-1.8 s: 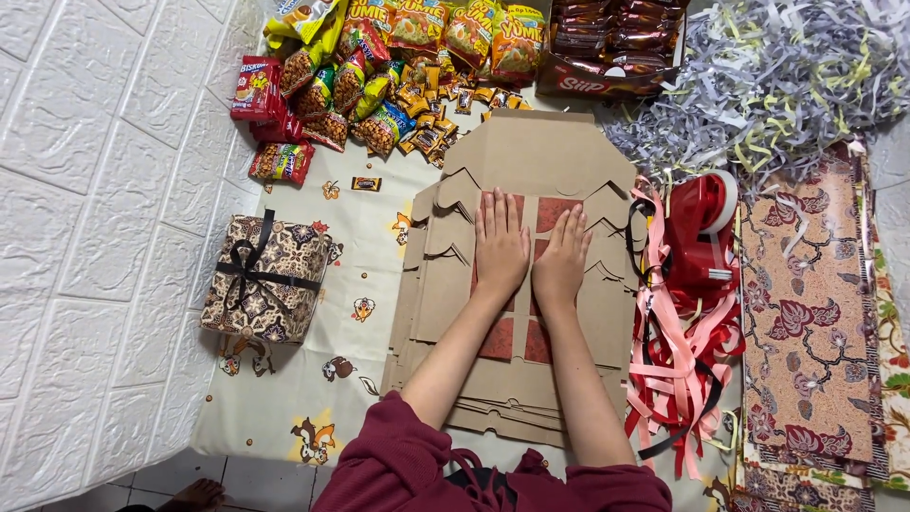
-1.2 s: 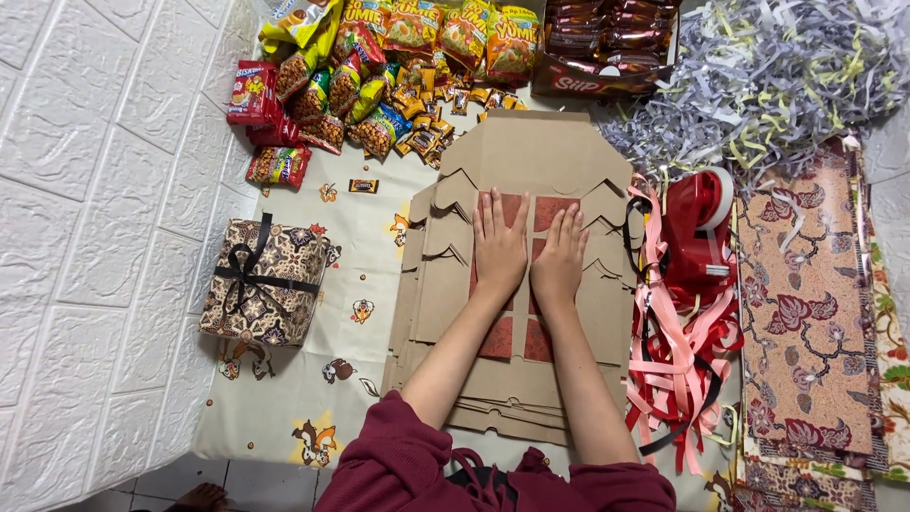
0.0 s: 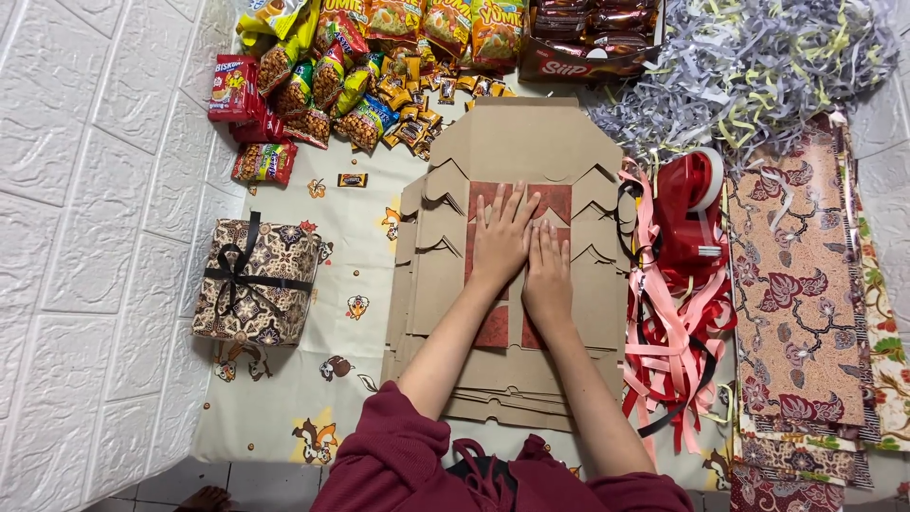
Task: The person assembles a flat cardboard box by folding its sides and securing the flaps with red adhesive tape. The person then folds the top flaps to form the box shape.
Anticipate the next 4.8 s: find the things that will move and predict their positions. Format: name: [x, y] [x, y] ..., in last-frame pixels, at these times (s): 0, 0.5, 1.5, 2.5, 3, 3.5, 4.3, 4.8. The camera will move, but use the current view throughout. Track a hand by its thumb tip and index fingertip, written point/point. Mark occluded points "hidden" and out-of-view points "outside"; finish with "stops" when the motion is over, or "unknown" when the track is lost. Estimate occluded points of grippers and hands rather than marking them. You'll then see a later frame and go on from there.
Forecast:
right hand: [535, 263]/[535, 230] [537, 281]/[531, 244] [538, 282]/[532, 245] [538, 284]/[531, 245] [598, 197]/[625, 158] [554, 199]/[551, 149] [539, 200]/[546, 153] [539, 199]/[545, 155]

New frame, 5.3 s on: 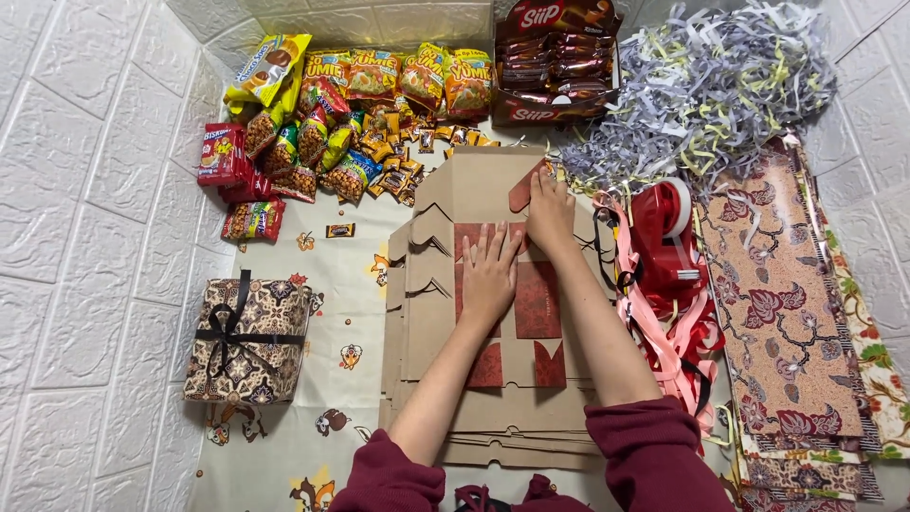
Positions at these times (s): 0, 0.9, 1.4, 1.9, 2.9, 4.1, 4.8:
red and brown cardboard box blank: [505, 269] [506, 272] [506, 286] [509, 287] [509, 286] [512, 287] [512, 297]
left hand: [516, 261]/[522, 234] [509, 274]/[496, 233] [473, 262]/[461, 237] [484, 260]/[483, 234] [490, 258]/[482, 228] [485, 263]/[473, 216] [464, 232]/[449, 230]
right hand: [540, 220]/[536, 174] [509, 230]/[528, 202] [510, 245]/[532, 217] [510, 245]/[532, 217] [510, 245]/[532, 218] [527, 238]/[544, 212] [563, 219]/[560, 208]

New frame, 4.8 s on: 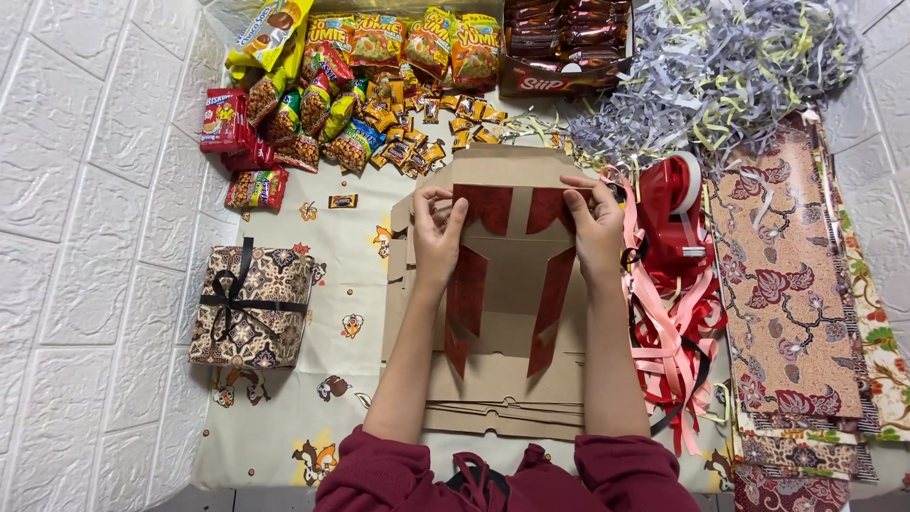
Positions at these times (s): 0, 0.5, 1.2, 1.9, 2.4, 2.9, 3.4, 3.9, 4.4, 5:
left hand: [464, 201]/[450, 198] [465, 197]/[465, 182] [508, 240]/[493, 209] [496, 234]/[493, 210] [501, 250]/[495, 218] [502, 251]/[495, 218] [502, 251]/[495, 219] [503, 250]/[495, 219] [503, 251]/[495, 220] [502, 252]/[505, 219]
right hand: [566, 189]/[563, 178] [532, 193]/[539, 178] [519, 230]/[529, 202] [516, 263]/[524, 236] [507, 251]/[516, 222] [508, 271]/[514, 242] [509, 294]/[512, 264] [512, 330]/[520, 297] [520, 373]/[528, 337] [520, 248]/[534, 221]

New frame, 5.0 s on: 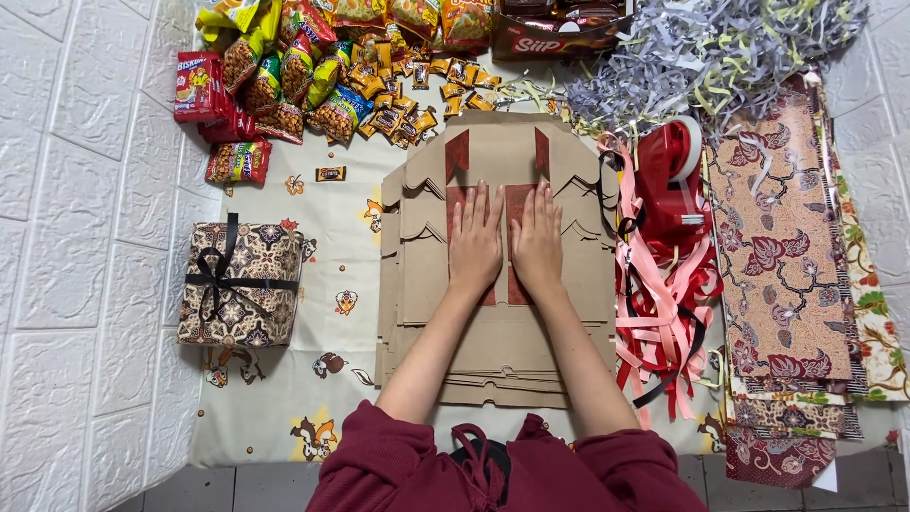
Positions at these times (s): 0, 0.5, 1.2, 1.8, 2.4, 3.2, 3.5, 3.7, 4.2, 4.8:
left hand: [497, 224]/[500, 189] [509, 224]/[512, 197] [508, 224]/[511, 196] [508, 224]/[510, 196] [509, 224]/[512, 196] [502, 227]/[494, 191] [472, 216]/[476, 195] [441, 191]/[442, 178] [490, 168]/[462, 140] [494, 182]/[471, 150]
right hand: [515, 219]/[530, 191] [513, 229]/[528, 199] [516, 268]/[526, 237] [538, 242]/[539, 248] [529, 199]/[535, 153] [509, 191]/[523, 161] stops

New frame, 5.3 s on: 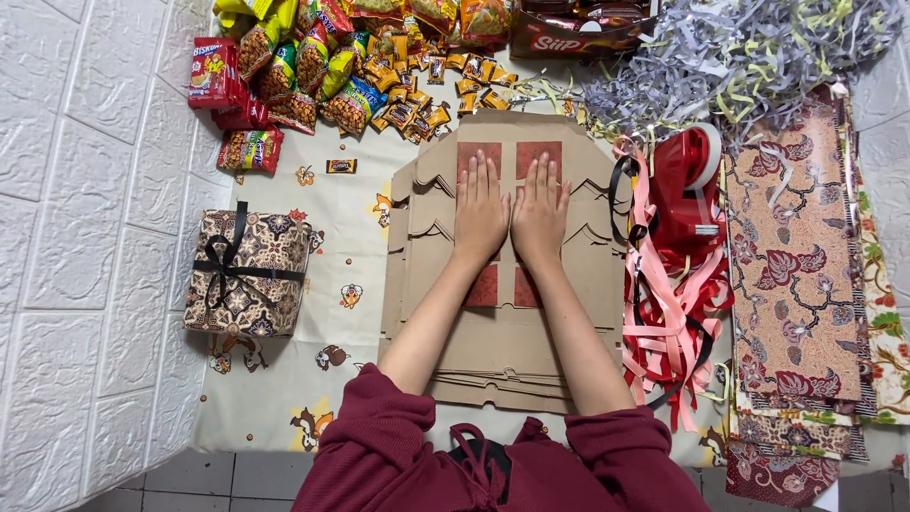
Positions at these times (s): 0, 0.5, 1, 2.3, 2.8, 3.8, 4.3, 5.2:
right hand: [521, 192]/[534, 162] [521, 191]/[534, 161] [520, 190]/[533, 160] [519, 191]/[532, 160] [515, 223]/[523, 192] [513, 246]/[516, 214] stops

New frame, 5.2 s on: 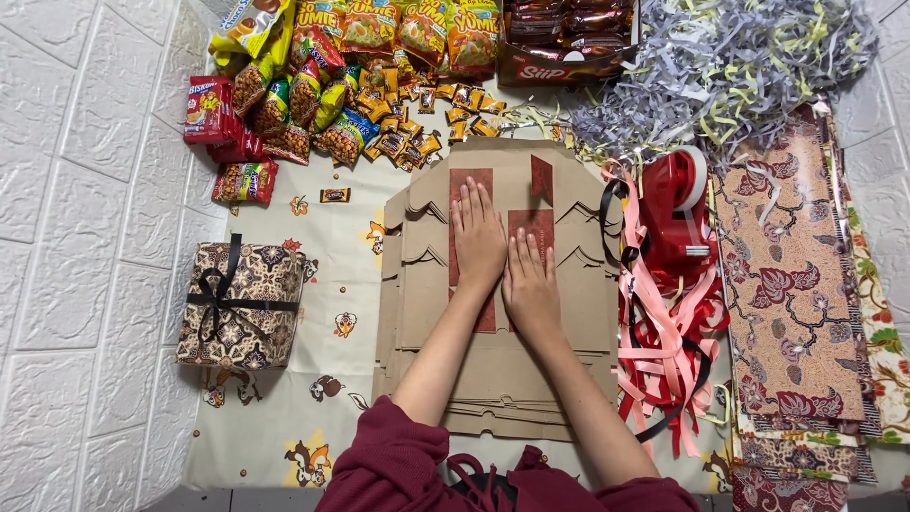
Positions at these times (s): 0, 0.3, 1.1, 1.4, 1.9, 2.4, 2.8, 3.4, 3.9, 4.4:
right hand: [508, 271]/[509, 240] [508, 272]/[509, 241] [508, 272]/[509, 240] [507, 273]/[509, 241] [507, 272]/[509, 241] [507, 272]/[509, 241] [506, 271]/[509, 240] [507, 272]/[511, 243] [547, 271]/[558, 241] [549, 266]/[562, 234]

